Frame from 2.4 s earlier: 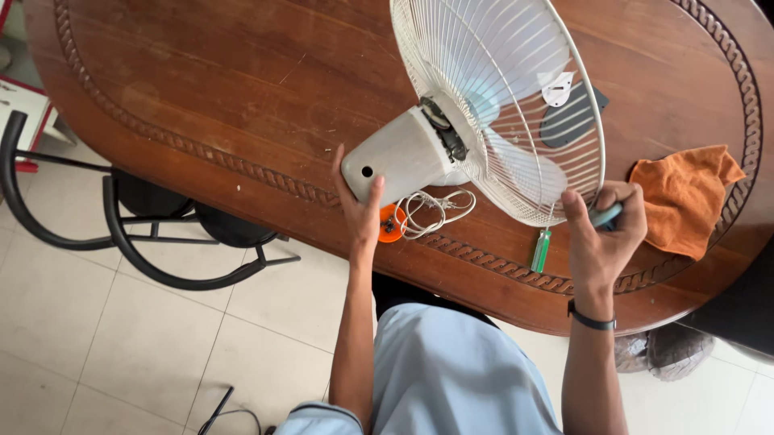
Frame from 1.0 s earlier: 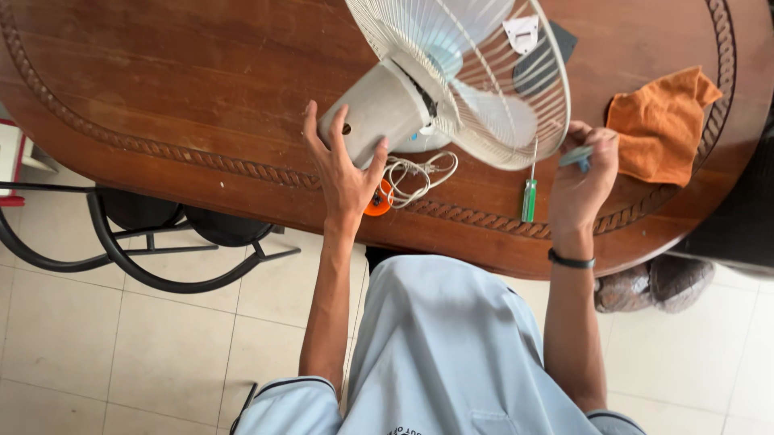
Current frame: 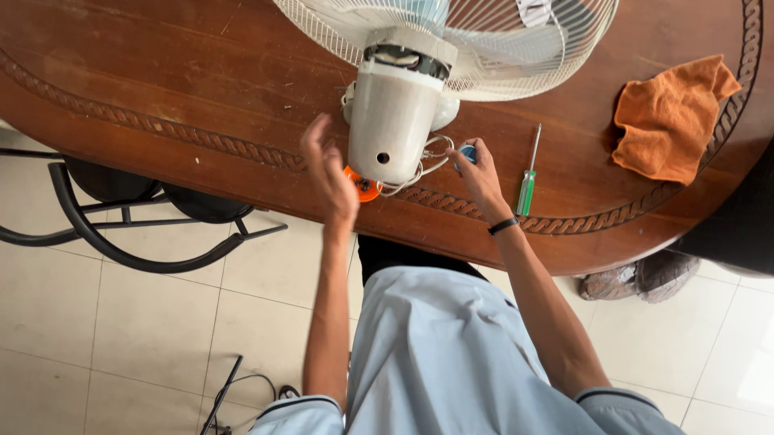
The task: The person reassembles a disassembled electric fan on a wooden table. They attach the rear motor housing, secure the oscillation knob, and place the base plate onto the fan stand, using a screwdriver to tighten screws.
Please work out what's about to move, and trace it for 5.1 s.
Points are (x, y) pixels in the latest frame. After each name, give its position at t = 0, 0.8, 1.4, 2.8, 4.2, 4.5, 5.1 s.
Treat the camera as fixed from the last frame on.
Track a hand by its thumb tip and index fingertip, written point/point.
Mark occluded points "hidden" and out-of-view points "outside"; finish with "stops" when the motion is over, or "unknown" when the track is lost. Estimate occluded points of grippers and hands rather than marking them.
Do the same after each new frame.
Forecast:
white electric fan: (411, 60) (417, 33) outside (370, 8) outside outside outside
blue round knob: (467, 155) (426, 160) (417, 29) (411, 79) (416, 89) (414, 93) (414, 96)
left hand: (342, 145)/(324, 111) (372, 88)/(378, 74) (377, 70)/(376, 54) (419, 88)/(416, 77) (413, 93)/(423, 88) (409, 100)/(418, 89) (409, 103)/(424, 87)
right hand: (450, 150)/(460, 151) (382, 160)/(421, 143) (377, 13)/(411, 14) (444, 91)/(456, 87) (402, 108)/(417, 123) (408, 116)/(419, 123) (410, 126)/(423, 129)

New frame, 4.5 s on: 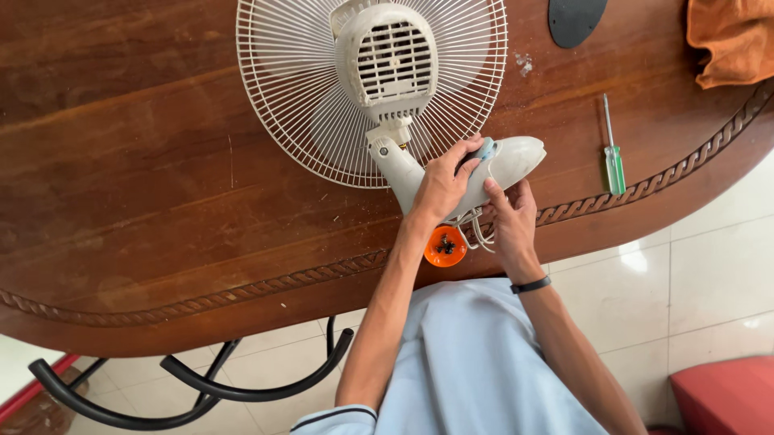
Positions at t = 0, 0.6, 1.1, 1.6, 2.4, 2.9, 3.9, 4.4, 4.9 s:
white electric fan: (385, 97) (380, 93) (381, 94) (387, 91) (400, 96) (413, 118) (448, 102) (467, 82) (480, 72)
blue round knob: (481, 150) (478, 148) (482, 149) (492, 142) (475, 138) hidden hidden (544, 112) (549, 114)
dark grey base plate: (576, 17) (576, 17) (576, 17) (576, 17) (576, 17) (576, 17) (576, 17) outside outside
left hand: (481, 161)/(483, 142) (478, 160)/(483, 132) (482, 162)/(482, 138) (508, 206)/(485, 130) (499, 174)/(483, 128) (506, 180)/(496, 139) (569, 127)/(549, 88) (569, 134)/(541, 100) (576, 149)/(532, 119)
right hand: (490, 182)/(497, 173) (491, 184)/(497, 170) (491, 183)/(497, 171) (519, 177)/(502, 171) (515, 185)/(535, 157) (527, 163)/(490, 130) (587, 110)/(574, 90) (578, 42)/(610, 27) (559, 40)/(609, 25)

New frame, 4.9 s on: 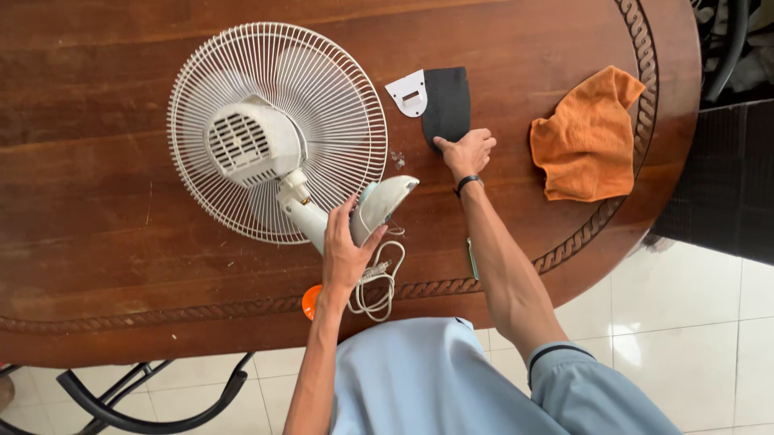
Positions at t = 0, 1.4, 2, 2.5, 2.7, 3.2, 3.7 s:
white electric fan: (284, 151) (276, 166) (273, 172) (255, 184) (260, 182) (270, 162) (280, 164)
dark grey base plate: (446, 108) (381, 240) (369, 226) (349, 226) (353, 229) (370, 242) (400, 238)
left hand: (385, 227)/(353, 195) (335, 242)/(307, 204) (328, 260)/(303, 218) (316, 268)/(292, 224) (317, 272)/(294, 226) (321, 263)/(301, 219) (327, 256)/(309, 210)
right hand: (437, 138)/(480, 133) (379, 267)/(378, 259) (362, 251)/(355, 243) (345, 250)/(344, 236) (347, 253)/(347, 239) (378, 267)/(379, 247) (430, 233)/(435, 226)

